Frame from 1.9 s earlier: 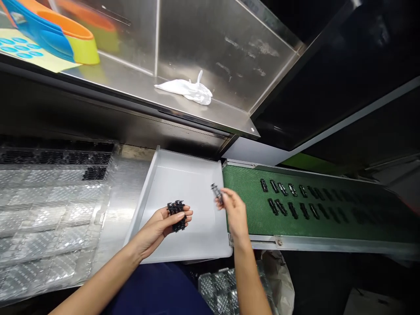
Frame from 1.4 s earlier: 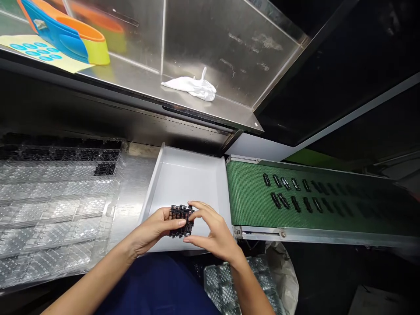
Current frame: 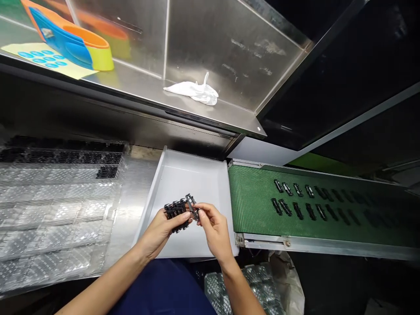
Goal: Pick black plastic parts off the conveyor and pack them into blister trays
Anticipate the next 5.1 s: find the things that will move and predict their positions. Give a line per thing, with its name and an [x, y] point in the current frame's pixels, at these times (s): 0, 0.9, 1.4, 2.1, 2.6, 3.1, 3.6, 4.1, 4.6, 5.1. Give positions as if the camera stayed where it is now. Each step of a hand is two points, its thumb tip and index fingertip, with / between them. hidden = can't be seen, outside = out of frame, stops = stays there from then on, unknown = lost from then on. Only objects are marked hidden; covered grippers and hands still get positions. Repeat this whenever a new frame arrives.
stack of black plastic parts: [177, 215] [172, 231] [183, 228] [187, 229] [170, 233] [143, 234] [84, 227] [11, 241] [77, 177] [80, 178]
left hand: [192, 213]/[193, 206] [183, 229]/[189, 222] [194, 231]/[196, 223] [199, 232]/[201, 227] [178, 230]/[183, 222] [153, 233]/[162, 221] [92, 228]/[108, 211] [18, 235]/[45, 210] outside/[5, 220] outside
right hand: [201, 211]/[193, 208] [180, 264]/[189, 211] [190, 250]/[195, 200] [220, 231]/[211, 233] [170, 257]/[181, 207] [151, 258]/[157, 200] [97, 223]/[111, 216] [0, 234]/[16, 243] [76, 181]/[79, 173] [79, 181]/[83, 173]

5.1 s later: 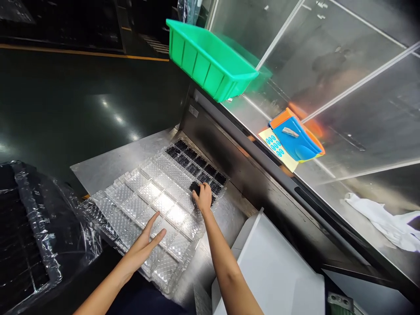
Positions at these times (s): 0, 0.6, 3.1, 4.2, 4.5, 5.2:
left hand: [164, 226]/[159, 211] [196, 187]/[196, 181] outside outside outside outside
right hand: [195, 191]/[199, 185] [198, 184]/[200, 181] outside outside outside outside

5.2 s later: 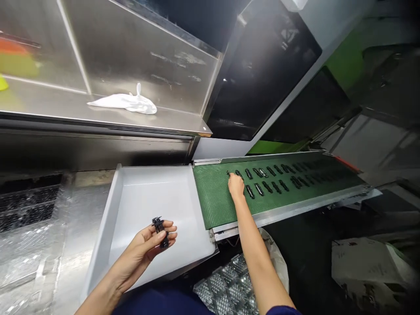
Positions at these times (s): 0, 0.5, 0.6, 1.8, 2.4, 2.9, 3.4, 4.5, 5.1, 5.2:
stack of black plastic parts: [161, 233] [115, 235] [111, 243] [161, 233] [122, 254] [105, 263] [146, 243] [127, 243] [122, 250] [129, 244]
left hand: [168, 229]/[172, 223] [123, 234]/[131, 223] [117, 242]/[127, 231] [168, 228]/[175, 224] [130, 252]/[141, 245] [111, 259]/[127, 247] [154, 239]/[162, 232] [132, 240]/[139, 237] [125, 245]/[142, 235] [134, 240]/[147, 231]
right hand: [227, 173]/[230, 173] [125, 244]/[117, 236] [111, 268]/[109, 247] [230, 191]/[229, 190] [121, 273]/[124, 237] [109, 291]/[110, 230] [144, 270]/[150, 214] [138, 264]/[136, 236] [121, 282]/[138, 216] [126, 279]/[142, 216]

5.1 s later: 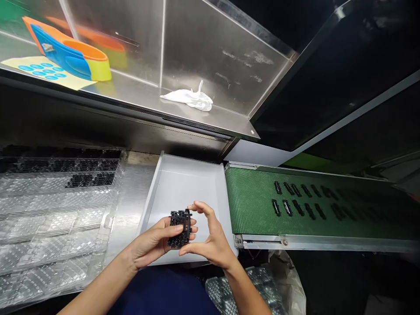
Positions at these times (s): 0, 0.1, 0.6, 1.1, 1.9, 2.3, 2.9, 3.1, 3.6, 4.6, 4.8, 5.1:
stack of black plastic parts: [180, 229] [183, 226] [206, 221] [183, 234] [164, 241] [182, 231] [193, 212] [186, 214] [170, 235] [175, 238] [169, 237] [142, 237]
left hand: [185, 227]/[193, 221] [191, 225]/[196, 218] [216, 221]/[217, 217] [195, 234]/[197, 229] [172, 238]/[181, 228] [193, 229]/[193, 222] [205, 211]/[204, 205] [199, 210]/[200, 206] [179, 233]/[184, 224] [188, 245]/[193, 231] [179, 243]/[186, 230] [151, 246]/[161, 234]
right hand: [177, 257]/[194, 203] [179, 255]/[195, 204] [280, 207]/[278, 203] [199, 229]/[189, 228] [162, 270]/[177, 211] [183, 262]/[190, 209] [260, 179]/[256, 177] [215, 206]/[208, 200] [177, 261]/[186, 223] [188, 235]/[185, 231] [175, 236]/[174, 231] [141, 238]/[144, 229]

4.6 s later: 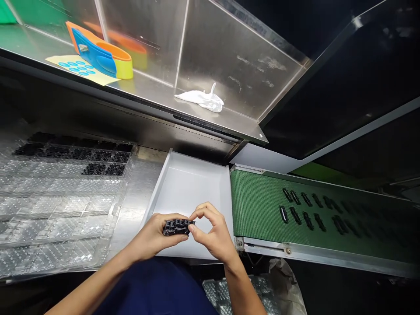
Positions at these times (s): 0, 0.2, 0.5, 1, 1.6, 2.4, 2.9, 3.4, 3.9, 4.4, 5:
stack of black plastic parts: [177, 227] [172, 226] [149, 223] [64, 222] [66, 172] [70, 168] stops
small stack of black plastic parts: hidden hidden hidden hidden hidden hidden hidden [270, 209] [225, 206] [179, 211] [148, 212]
left hand: [189, 236]/[194, 223] [181, 233]/[188, 222] [154, 232]/[164, 223] [70, 216]/[87, 201] outside/[9, 210] outside unknown
right hand: [190, 226]/[188, 222] [177, 225]/[177, 220] [147, 223]/[150, 215] [69, 214]/[74, 217] [59, 177]/[64, 169] [35, 186]/[61, 169] [158, 184]/[172, 170] [259, 211]/[260, 208] [289, 207]/[289, 207] [187, 203]/[184, 202] [140, 233]/[156, 188]

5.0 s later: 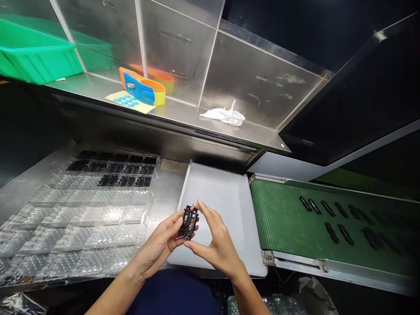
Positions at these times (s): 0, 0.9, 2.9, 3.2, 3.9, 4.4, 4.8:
small stack of black plastic parts: [189, 222] [242, 231] [236, 227] [222, 223] [223, 241] [237, 236] [239, 231]
left hand: [185, 218]/[192, 209] [246, 226]/[250, 228] [242, 225]/[243, 222] [231, 223]/[230, 217] [226, 241]/[229, 235] [242, 237]/[243, 233] [248, 230]/[248, 230]
right hand: [184, 242]/[197, 201] [236, 254]/[240, 211] [300, 193]/[299, 190] [283, 200]/[272, 194] [223, 264]/[229, 227] [234, 258]/[242, 224] [237, 251]/[243, 218]

